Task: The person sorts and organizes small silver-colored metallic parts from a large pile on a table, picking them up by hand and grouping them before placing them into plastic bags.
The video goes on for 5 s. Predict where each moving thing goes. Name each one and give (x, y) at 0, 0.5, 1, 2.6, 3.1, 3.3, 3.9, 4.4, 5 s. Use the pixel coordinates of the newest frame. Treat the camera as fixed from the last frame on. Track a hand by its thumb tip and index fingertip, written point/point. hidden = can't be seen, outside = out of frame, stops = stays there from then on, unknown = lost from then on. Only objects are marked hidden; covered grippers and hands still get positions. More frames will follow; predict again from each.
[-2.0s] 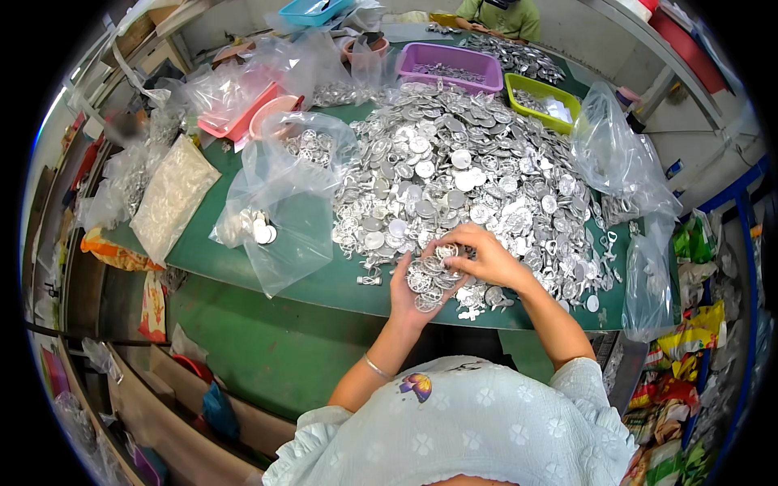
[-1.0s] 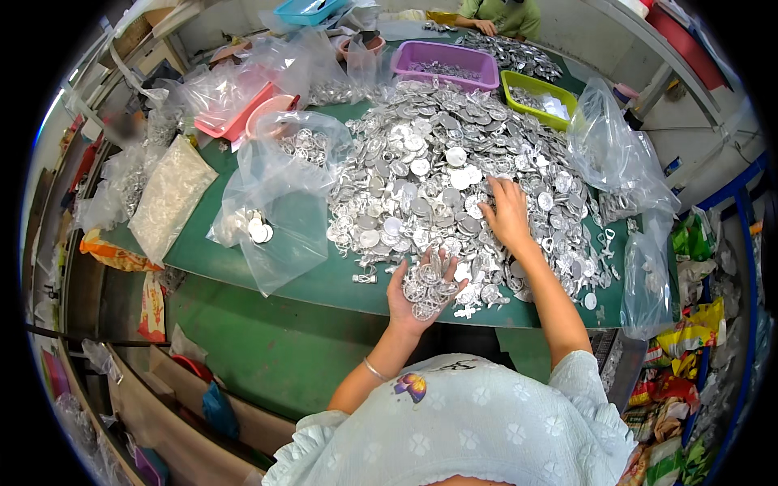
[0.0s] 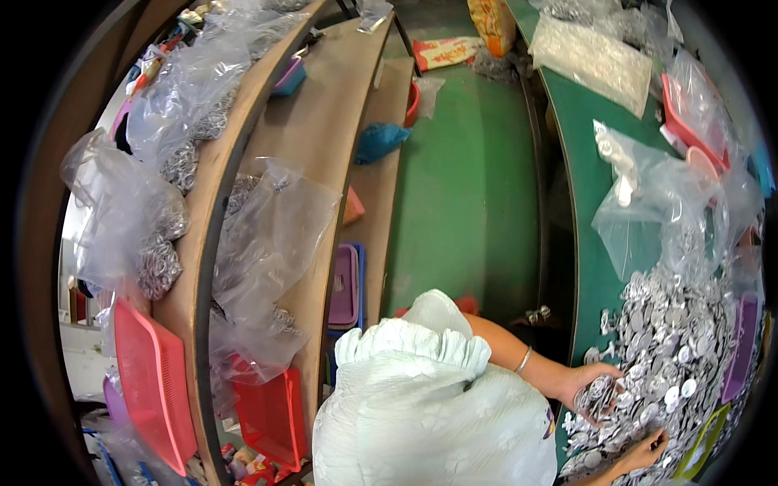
handful of silver openwork metal pendants: (597, 397) (603, 402) (590, 395) (605, 340) (671, 306) (710, 217) hidden hidden hidden
left hand: (621, 372)/(619, 391) (623, 375)/(629, 391) (610, 372)/(615, 392) (619, 316)/(630, 322) (681, 283)/(686, 287) (709, 198)/(714, 202) (624, 377)/(642, 383) (633, 342)/(642, 348) (616, 382)/(626, 385)
right hand: (662, 432)/(663, 434) (627, 414)/(628, 409) (607, 415)/(633, 409) (611, 386)/(640, 376) (607, 384)/(634, 375) (608, 382)/(633, 374) (608, 390)/(627, 386) (615, 410)/(633, 410) (623, 406)/(635, 411)

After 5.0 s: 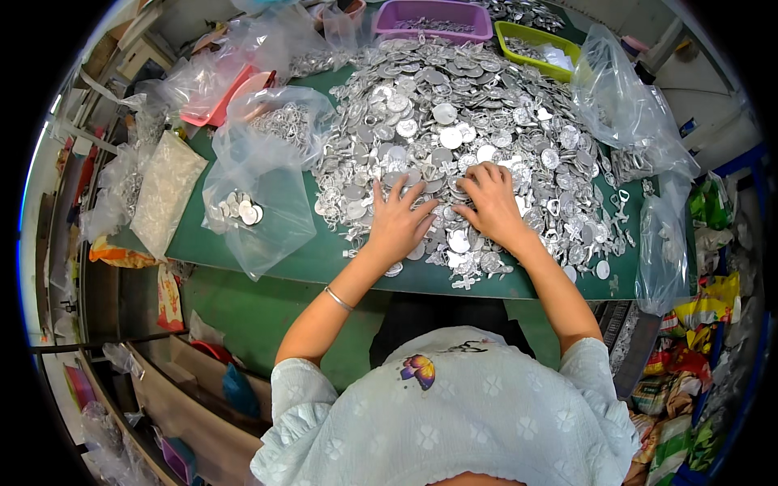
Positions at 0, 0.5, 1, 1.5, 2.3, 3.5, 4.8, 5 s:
handful of silver openwork metal pendants: hidden hidden (458, 243) (467, 270) (458, 272) (465, 283) (474, 309) (474, 311)
left hand: (431, 217)/(435, 203) (419, 219)/(422, 206) (450, 224)/(464, 225) (471, 253)/(481, 244) (460, 254)/(467, 245) (464, 268)/(474, 257) (484, 290)/(495, 287) (484, 291)/(495, 285)
right hand: (460, 203)/(466, 186) (461, 207)/(459, 192) (467, 224)/(473, 215) (509, 162)/(518, 153) (496, 212)/(496, 198) (503, 159)/(506, 156) (496, 252)/(504, 242) (496, 255)/(498, 242)

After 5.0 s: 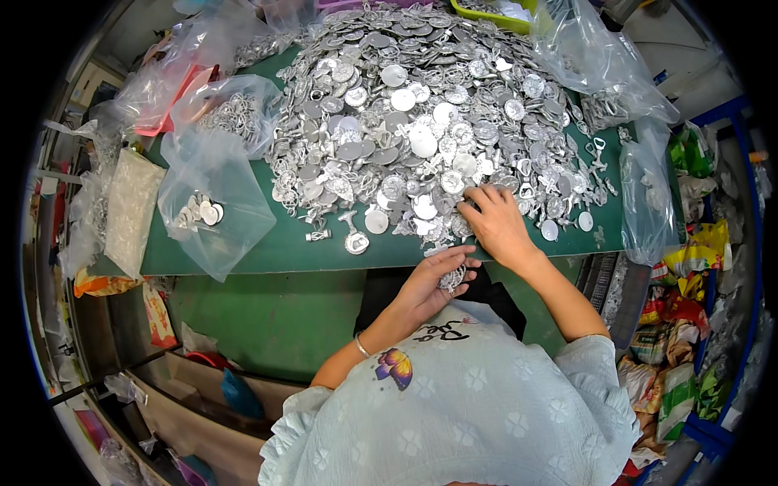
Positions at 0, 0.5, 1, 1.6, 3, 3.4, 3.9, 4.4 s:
handful of silver openwork metal pendants: (452, 278) (447, 279) (454, 278) (442, 268) (412, 282) (410, 287) (344, 273) (332, 259)
left hand: (460, 257)/(472, 249) (455, 258)/(466, 249) (463, 261)/(472, 250) (431, 238)/(458, 236) (407, 255)/(422, 239) (408, 261)/(419, 248) (329, 252)/(333, 239) (310, 243)/(314, 226)
right hand: (468, 217)/(468, 203) (477, 215)/(475, 200) (478, 210)/(472, 198) (476, 213)/(478, 208) (440, 208)/(439, 199) (340, 203)/(325, 177) (299, 194)/(289, 170) (297, 184)/(292, 173)

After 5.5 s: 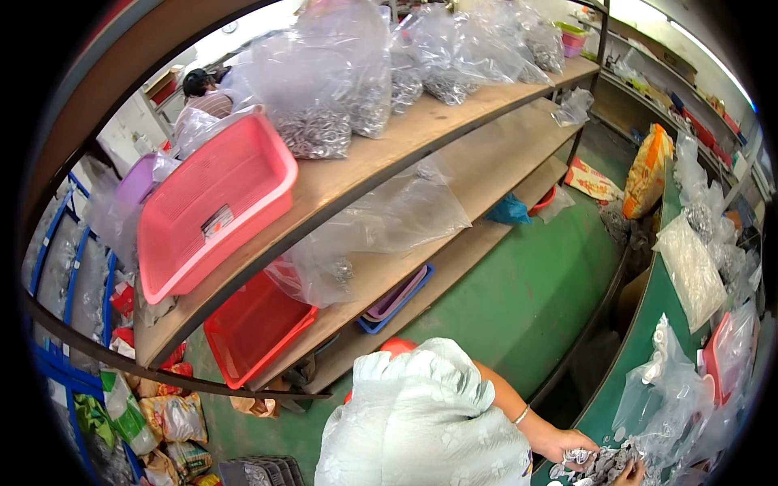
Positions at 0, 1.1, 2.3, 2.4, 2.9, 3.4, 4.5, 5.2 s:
handful of silver openwork metal pendants: (576, 457) (516, 482) (522, 483) (524, 482) outside outside outside outside
left hand: (596, 449)/(597, 454) outside outside outside outside outside outside outside
right hand: (627, 462)/(634, 460) outside outside outside outside outside outside outside

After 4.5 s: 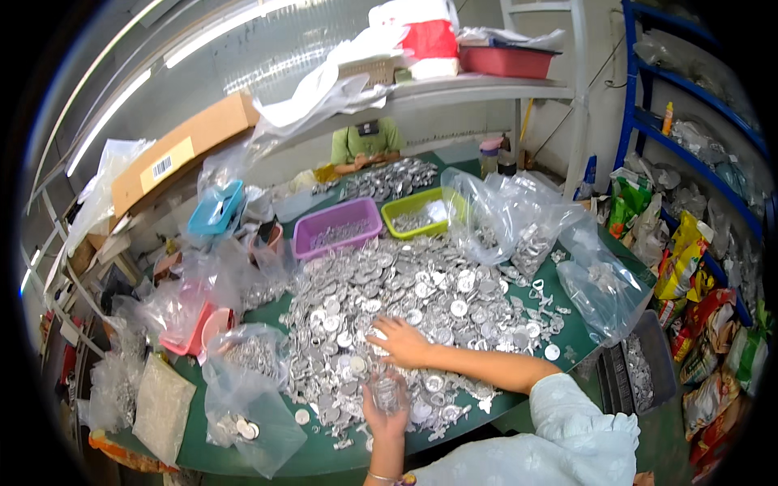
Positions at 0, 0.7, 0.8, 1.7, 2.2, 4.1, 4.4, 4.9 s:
handful of silver openwork metal pendants: (388, 392) (408, 402) (409, 402) (402, 399) (393, 391) (383, 397) (383, 389) (383, 396)
left hand: (363, 381)/(372, 375) (392, 394)/(397, 374) (395, 396)/(399, 374) (380, 389)/(392, 371) (373, 381)/(379, 365) (358, 391)/(370, 372) (358, 384)/(367, 366) (360, 391)/(366, 373)
right hand: (379, 353)/(371, 338) (423, 329)/(420, 316) (429, 334)/(425, 325) (383, 342)/(386, 336) (367, 325)/(371, 316) (369, 328)/(371, 325) (379, 353)/(375, 347) (371, 349)/(367, 341)

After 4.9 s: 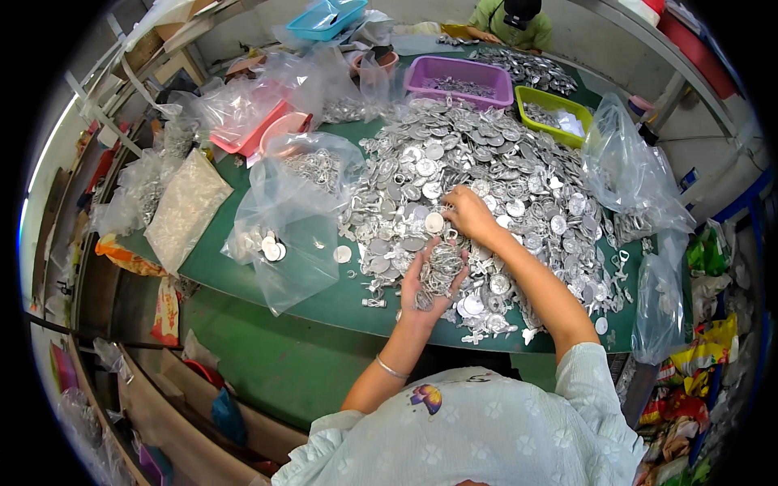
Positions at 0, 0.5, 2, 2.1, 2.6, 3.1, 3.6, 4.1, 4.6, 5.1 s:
handful of silver openwork metal pendants: (440, 271) (437, 266) (298, 161) hidden hidden hidden hidden hidden hidden hidden
left hand: (418, 253)/(435, 238) (414, 250)/(431, 234) (290, 150)/(292, 142) (284, 146)/(280, 142) (425, 171)/(419, 148) (469, 110)/(460, 100) (493, 138)/(481, 109) (476, 152)/(473, 128) (486, 186)/(492, 167) (480, 196)/(488, 176)
right hand: (447, 215)/(447, 205) (444, 223)/(441, 214) (467, 271)/(461, 261) (468, 272)/(462, 261) (529, 265)/(527, 254) (488, 140)/(505, 133) (479, 139)/(487, 145) (478, 177)/(492, 160) (489, 195)/(503, 176) (499, 234)/(508, 207)

